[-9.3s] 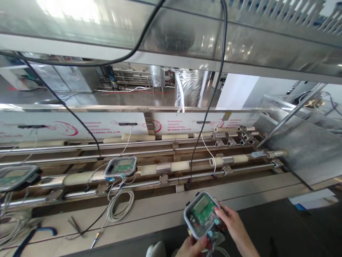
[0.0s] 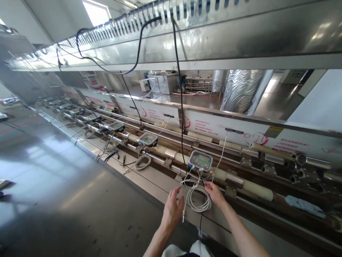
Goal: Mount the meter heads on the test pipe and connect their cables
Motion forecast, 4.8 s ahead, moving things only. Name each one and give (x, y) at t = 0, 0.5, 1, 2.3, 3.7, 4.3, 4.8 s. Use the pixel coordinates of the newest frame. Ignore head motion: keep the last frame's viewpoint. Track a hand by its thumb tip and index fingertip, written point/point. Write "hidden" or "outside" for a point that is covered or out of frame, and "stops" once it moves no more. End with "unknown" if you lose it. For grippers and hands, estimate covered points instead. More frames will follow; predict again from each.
thin black meter cable: (202, 214) (217, 199) (226, 214) (235, 227) (218, 210) stops
black terminal clip on black lead: (188, 175) (178, 168) (183, 199) (197, 190) stops
left hand: (181, 197)/(182, 189) (181, 162)/(180, 164) (185, 189)/(183, 190) (226, 225)/(227, 231) (222, 201)/(219, 205) (217, 196)/(215, 202) (217, 199)/(216, 204)
right hand: (207, 185)/(204, 184) (218, 199)/(216, 202) (231, 224)/(228, 222) (251, 227)/(248, 231) (222, 205)/(222, 213) (226, 202)/(224, 207) (221, 204)/(219, 210)

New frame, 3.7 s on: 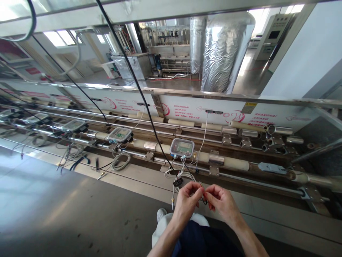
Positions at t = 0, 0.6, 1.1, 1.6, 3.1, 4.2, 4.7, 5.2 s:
thin black meter cable: (201, 194) (201, 196) (201, 194) (201, 197) (199, 195) (190, 181) stops
black terminal clip on black lead: (178, 183) (178, 183) (178, 183) (178, 183) (177, 183) (182, 193) stops
left hand: (204, 188)/(202, 191) (198, 184)/(197, 189) (199, 186)/(198, 191) (199, 187)/(198, 189) (178, 195)/(183, 183) (188, 198)/(181, 193) (187, 196)/(179, 194) (186, 198)/(178, 196)
right hand: (203, 192)/(205, 198) (207, 188)/(206, 193) (202, 190)/(202, 195) (202, 189)/(201, 194) (206, 191)/(205, 196) (196, 198)/(194, 199) (195, 199)/(192, 199) (192, 201)/(189, 200)

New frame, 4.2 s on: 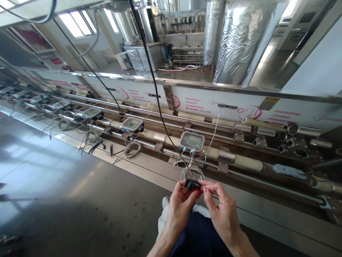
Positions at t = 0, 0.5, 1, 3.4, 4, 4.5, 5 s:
thin black meter cable: (201, 175) (202, 175) (202, 176) (217, 182) (218, 175) (216, 172) (215, 171)
black terminal clip on black lead: (193, 186) (192, 184) (191, 185) (209, 188) (214, 178) (212, 181) (212, 180)
small black connector on white lead: (205, 166) (205, 166) (205, 166) (209, 158) stops
left hand: (199, 191)/(191, 185) (198, 189)/(189, 186) (196, 191)/(188, 188) (218, 161)/(218, 159) (216, 163)/(212, 157) (210, 163)/(207, 158) (212, 163)/(207, 160)
right hand: (206, 192)/(204, 193) (206, 193)/(203, 193) (203, 195)/(200, 193) (225, 189)/(218, 185) (225, 178)/(220, 179) (221, 176)/(216, 179) (219, 171)/(216, 176)

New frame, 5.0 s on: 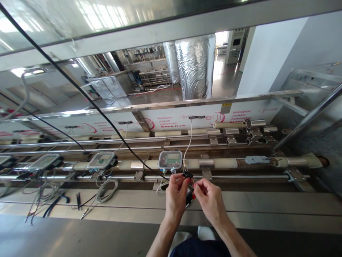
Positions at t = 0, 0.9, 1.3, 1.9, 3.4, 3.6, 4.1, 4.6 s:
thin black meter cable: (192, 186) (191, 186) (192, 186) (192, 185) (183, 186) (183, 186) hidden hidden
black terminal clip on black lead: (189, 198) (190, 197) (191, 196) (191, 195) (197, 194) stops
small black connector on white lead: (188, 176) (187, 176) (189, 178) (189, 177) (191, 185) (191, 185) hidden hidden
thin black meter cable: (85, 203) (85, 203) (85, 203) (85, 203) (85, 203) (85, 203) (85, 203) (77, 213)
left hand: (188, 179)/(184, 177) (188, 180)/(184, 179) (188, 182)/(187, 179) (187, 182)/(188, 179) outside outside outside (46, 226)/(65, 209)
right hand: (195, 185)/(194, 191) (193, 184)/(192, 191) (194, 185)/(192, 190) (194, 184)/(192, 189) (160, 219)/(168, 219) (107, 239)/(115, 241) (74, 216)/(77, 217) (59, 208)/(67, 205)

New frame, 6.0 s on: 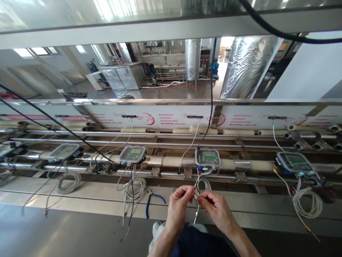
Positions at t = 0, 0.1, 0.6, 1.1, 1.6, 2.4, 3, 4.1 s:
thin black meter cable: (196, 196) (195, 196) (199, 193) (198, 192) (197, 194) (198, 194) (207, 183) (200, 179)
small black connector on white lead: (180, 171) (180, 171) (180, 171) (180, 171) (180, 171) (180, 171) (183, 167) (189, 171)
left hand: (193, 188)/(193, 192) (189, 183)/(190, 188) (200, 187)/(199, 191) (197, 187)/(196, 193) (196, 191)/(196, 197) (197, 193)/(195, 197) (195, 169)/(192, 165) (194, 175)/(190, 170)
right hand: (198, 199)/(198, 205) (199, 199)/(198, 204) (200, 193)/(198, 196) (201, 192)/(199, 197) (200, 195)/(197, 200) (202, 196)/(206, 199) (210, 186)/(208, 187) (203, 179)/(201, 182)

